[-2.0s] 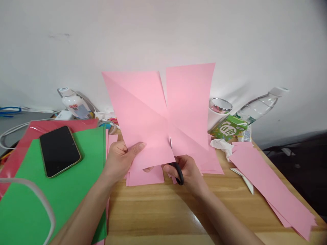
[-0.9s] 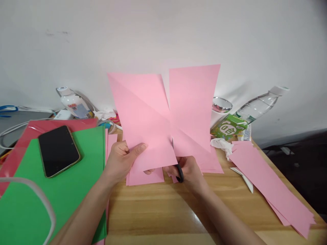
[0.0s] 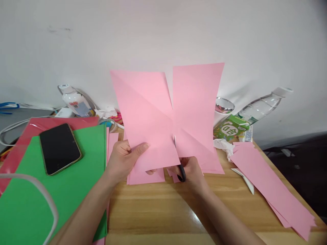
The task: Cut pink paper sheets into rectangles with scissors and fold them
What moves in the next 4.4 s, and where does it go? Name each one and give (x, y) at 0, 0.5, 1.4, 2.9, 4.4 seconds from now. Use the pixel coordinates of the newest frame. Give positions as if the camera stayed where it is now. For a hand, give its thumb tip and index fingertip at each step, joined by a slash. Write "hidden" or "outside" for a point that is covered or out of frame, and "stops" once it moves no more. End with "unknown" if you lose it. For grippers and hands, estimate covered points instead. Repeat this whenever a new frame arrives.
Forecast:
black-handled scissors: (179, 163) (181, 165) (181, 166) (199, 146) (178, 162)
creased pink paper sheet: (163, 120) (164, 122) (164, 122) (125, 122) (162, 127)
left hand: (150, 147)/(152, 161) (151, 147)/(152, 160) (151, 148)/(152, 160) (131, 139)/(132, 131) (148, 144)/(149, 140)
right hand: (166, 166)/(173, 170) (167, 167)/(171, 165) (170, 167)/(176, 172) (191, 156)/(185, 149) (168, 173)/(167, 163)

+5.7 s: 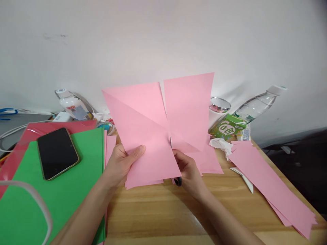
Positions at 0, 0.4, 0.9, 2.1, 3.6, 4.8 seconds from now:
black-handled scissors: (172, 146) (172, 146) (172, 146) (173, 146) (166, 151) (167, 149)
creased pink paper sheet: (157, 131) (158, 133) (159, 133) (158, 137) (150, 149) hidden
left hand: (146, 148)/(149, 145) (148, 148)/(150, 149) (148, 150)/(151, 149) (150, 151)/(152, 150) (137, 145)/(138, 141) unknown
right hand: (165, 172)/(166, 163) (166, 172)/(166, 162) (165, 173)/(166, 162) (161, 174)/(164, 160) (158, 184)/(158, 168) (158, 183)/(158, 166)

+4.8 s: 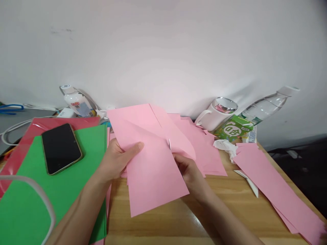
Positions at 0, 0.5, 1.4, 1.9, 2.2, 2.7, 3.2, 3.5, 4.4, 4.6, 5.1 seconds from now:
right hand: (161, 182)/(161, 165) (161, 182)/(162, 166) (162, 178)/(163, 165) (162, 179)/(162, 164) (163, 178)/(164, 165) (163, 179)/(163, 166) (163, 182)/(164, 166) (162, 182)/(165, 168) (163, 176)/(164, 167) (164, 175)/(164, 169) (166, 175)/(166, 173)

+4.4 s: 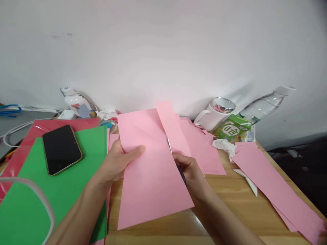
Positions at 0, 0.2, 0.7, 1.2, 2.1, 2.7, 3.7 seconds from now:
black-handled scissors: (171, 150) (171, 150) (172, 151) (172, 151) (173, 148) (227, 195) (281, 188)
creased pink paper sheet: (154, 160) (154, 160) (153, 161) (153, 161) (154, 159) (150, 165) (143, 174)
pink paper rectangle: hidden hidden hidden hidden hidden (190, 158) (221, 175)
left hand: (148, 149)/(146, 145) (148, 149)/(146, 144) (149, 149)/(147, 144) (148, 148)/(146, 144) (148, 149)/(148, 144) (149, 155)/(151, 152) (143, 160)/(148, 153)
right hand: (162, 175)/(163, 167) (163, 175)/(162, 169) (165, 174)/(165, 173) (164, 173)/(162, 170) (164, 171)/(172, 177) (227, 216)/(214, 199) (245, 181)/(263, 174)

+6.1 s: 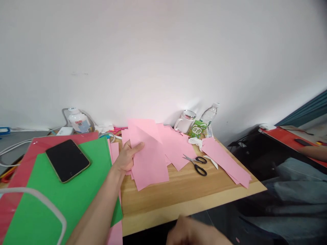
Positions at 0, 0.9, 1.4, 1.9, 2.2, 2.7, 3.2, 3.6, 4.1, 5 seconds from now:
creased pink paper sheet: (148, 154) (145, 162) (144, 161) (144, 162) (145, 161) (146, 162) (147, 161) (148, 161) (131, 138) hidden
pink paper rectangle: (176, 147) (176, 147) (176, 147) (176, 147) (176, 147) (167, 151) (188, 127) (188, 127) (167, 147) hidden
bunch of pink paper rectangles: (166, 142) (166, 142) (166, 142) (166, 142) (166, 142) (159, 138) (177, 119) (177, 121) (156, 131) (146, 150)
left hand: (145, 144)/(146, 142) (141, 149)/(137, 138) (143, 152)/(137, 142) (143, 151)/(135, 141) (144, 151)/(136, 140) (139, 149)/(132, 139) (140, 154)/(138, 148) (144, 147)/(143, 147) (136, 138)/(135, 139) (134, 147)/(129, 140)

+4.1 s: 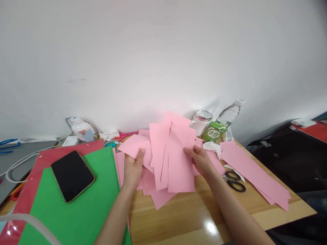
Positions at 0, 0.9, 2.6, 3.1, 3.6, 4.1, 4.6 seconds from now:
bunch of pink paper rectangles: (170, 153) (155, 176) (149, 170) (144, 175) (148, 170) (147, 171) (145, 167)
loose pile of pink paper pieces: (175, 150) (175, 150) hidden (164, 154) (166, 147) (165, 147) (188, 124)
left hand: (144, 149)/(142, 149) (142, 157)/(136, 149) (142, 157)/(141, 153) (136, 147)/(142, 149) (141, 157)/(137, 153) (142, 157)/(139, 154) (136, 154)/(133, 149)
right hand: (186, 148)/(184, 148) (159, 159)/(157, 153) unknown

